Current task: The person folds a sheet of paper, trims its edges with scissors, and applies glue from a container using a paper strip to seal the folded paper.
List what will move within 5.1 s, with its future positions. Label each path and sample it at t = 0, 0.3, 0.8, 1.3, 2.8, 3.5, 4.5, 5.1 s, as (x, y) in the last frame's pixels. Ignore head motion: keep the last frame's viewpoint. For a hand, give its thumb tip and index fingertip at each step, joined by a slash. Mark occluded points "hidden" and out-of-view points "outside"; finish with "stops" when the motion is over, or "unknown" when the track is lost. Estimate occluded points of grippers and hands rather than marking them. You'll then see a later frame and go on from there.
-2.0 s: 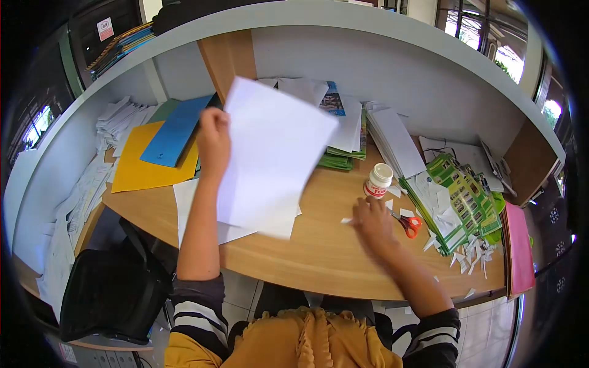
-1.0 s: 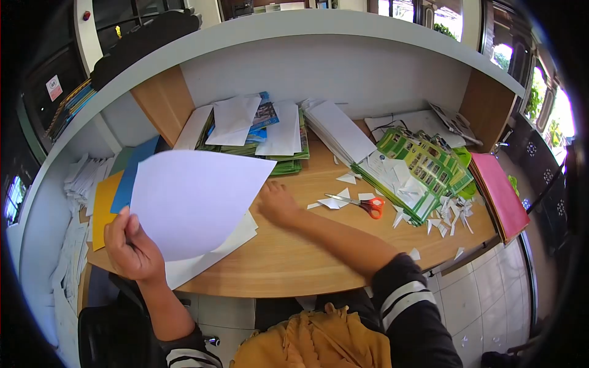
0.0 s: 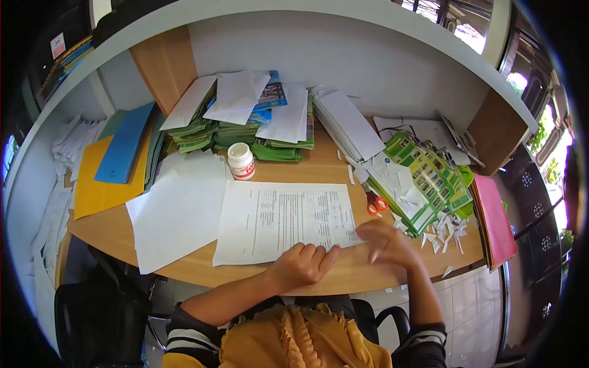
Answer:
white printed paper sheet: (285, 221) (293, 222) (296, 219) (294, 216) (294, 204) stops
left hand: (323, 254)/(332, 244) (305, 263)/(310, 254) (233, 253)/(232, 250) (232, 243)/(229, 246) (244, 228)/(227, 234) (244, 231)/(226, 239) (240, 231)/(233, 232) (261, 243)/(275, 231)
right hand: (366, 245)/(362, 234) (363, 250)/(362, 244) (371, 245)/(367, 243) (369, 234)/(371, 239) (363, 209)/(368, 210) (363, 210)/(372, 215) stops

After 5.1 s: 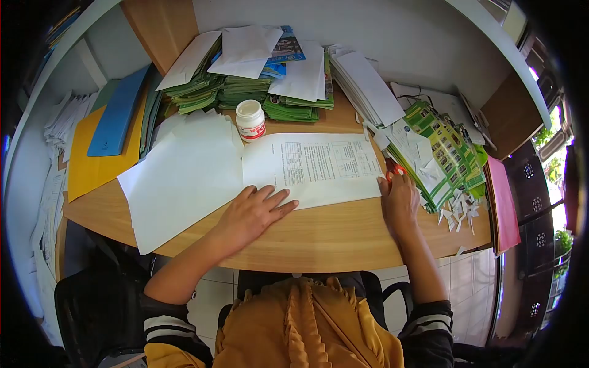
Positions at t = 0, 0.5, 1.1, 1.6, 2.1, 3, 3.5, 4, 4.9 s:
white printed paper sheet: (313, 171) (315, 169) (313, 170) (316, 177) (327, 206) (320, 206) (318, 204) (313, 185) (302, 179)
left hand: (276, 214)/(292, 200) (275, 215)/(289, 199) (242, 230)/(247, 212) (304, 227)/(305, 196) (302, 204)/(291, 178) (307, 184)/(320, 174) (307, 182)/(321, 176) (299, 177)/(310, 174) (317, 221)/(314, 195)
right hand: (385, 181)/(393, 184) (297, 242)/(302, 197) (358, 205)/(365, 173) (362, 217)/(370, 186) (319, 273)/(334, 265) (327, 254)/(317, 232) (328, 240)/(317, 229) (334, 197)/(332, 189) (321, 175)/(322, 173)

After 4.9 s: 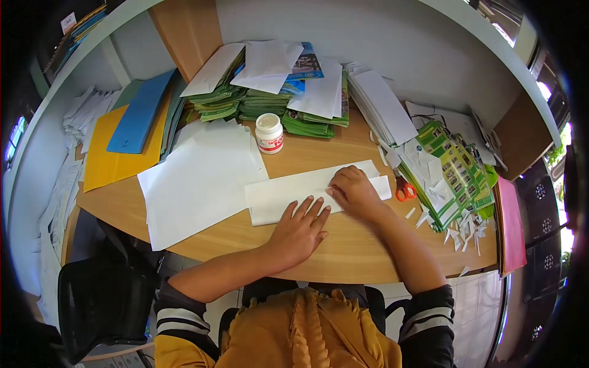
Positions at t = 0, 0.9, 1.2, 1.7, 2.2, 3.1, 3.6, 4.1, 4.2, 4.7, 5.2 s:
white printed paper sheet: (315, 192) (314, 193) (314, 193) (314, 193) (315, 193) (320, 192) (322, 192) (321, 192) (321, 192) (317, 193) (327, 195)
left hand: (326, 233)/(325, 208) (326, 233)/(317, 206) (326, 233)/(317, 206) (326, 234)/(316, 206) (324, 233)/(316, 206) (325, 235)/(318, 207) (325, 235)/(319, 207) (303, 243)/(303, 209) (291, 243)/(292, 209) (274, 248)/(270, 209) (289, 265)/(282, 223)
right hand: (332, 190)/(334, 187) (324, 190)/(331, 184) (324, 189)/(332, 183) (325, 190)/(331, 182) (328, 189)/(330, 179) (331, 234)/(352, 198) (334, 227)/(352, 196) unknown

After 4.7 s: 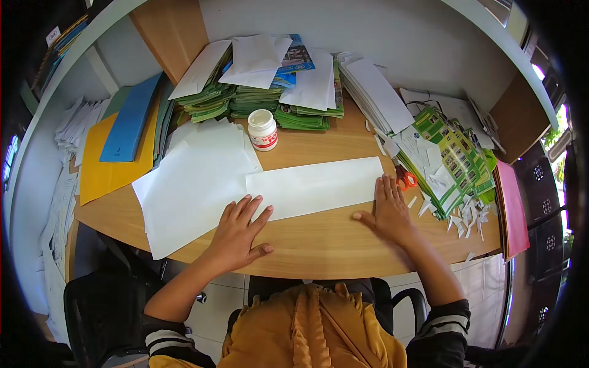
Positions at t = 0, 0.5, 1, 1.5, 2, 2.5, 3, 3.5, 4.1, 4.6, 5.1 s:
white printed paper sheet: (316, 188) (326, 189) (320, 191) (326, 191) (337, 202) stops
left hand: (275, 248)/(269, 208) (293, 264)/(283, 222) (289, 259)/(281, 223) (274, 210)/(276, 194) (306, 229)/(313, 210) (322, 230)/(330, 203) (318, 226)/(330, 202) (322, 229)/(329, 203) (324, 236)/(332, 207) (323, 238)/(333, 210) unknown
right hand: (353, 214)/(382, 179) (306, 237)/(317, 189) (357, 203)/(377, 169) (362, 176)/(367, 159) (350, 188)/(365, 167) (346, 188)/(366, 166) (346, 190)/(358, 166) (343, 192)/(355, 168) (338, 203)/(345, 176) (339, 203)/(346, 174) (358, 174)/(374, 154)

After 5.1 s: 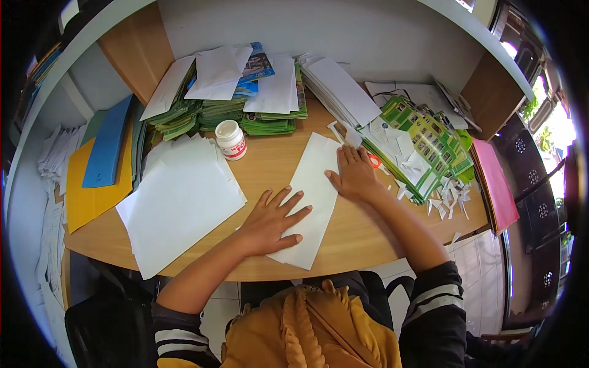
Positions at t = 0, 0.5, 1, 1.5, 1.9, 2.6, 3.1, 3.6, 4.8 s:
right hand: (328, 171)/(343, 150) (323, 233)/(325, 201) (321, 290)/(304, 265) (329, 204)/(325, 180) (337, 163)/(337, 141) (329, 166)/(329, 154) (326, 177)/(327, 159) (382, 153)/(385, 155) (330, 127)/(338, 128)

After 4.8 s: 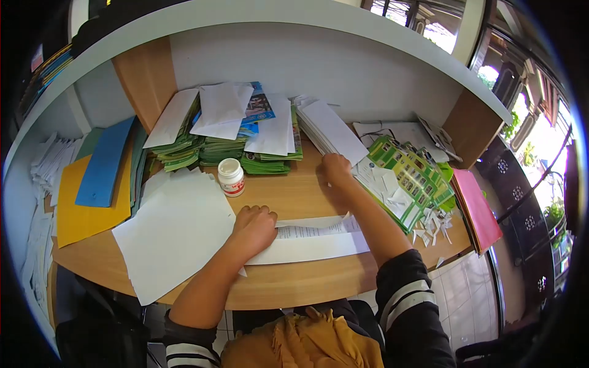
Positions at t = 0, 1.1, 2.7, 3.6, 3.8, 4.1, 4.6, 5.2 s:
white printed paper sheet: (304, 240) (312, 248) (304, 250) (304, 250) (304, 250) (305, 253) (298, 233) (308, 229)
white glue jar with red label: (231, 178) (231, 178) (252, 185) stops
small white paper strip: hidden hidden hidden (265, 166) (309, 178) (335, 237) (317, 221) (283, 263)
stack of green printed leaflets: (403, 181) (404, 183) (382, 186) stops
left hand: (271, 225)/(268, 223) (276, 241)/(270, 228) (262, 195)/(244, 180) (253, 191)/(230, 177) (274, 212)/(252, 186) (279, 241)/(280, 228) (276, 229)/(276, 224) (267, 246)/(273, 225)
right hand: (322, 167)/(329, 168) (358, 174)/(356, 171) (253, 176)/(257, 172) (276, 165)/(276, 166) (318, 178)/(319, 176) (343, 239)/(345, 235) (325, 225)/(325, 220) (295, 268)/(286, 262)

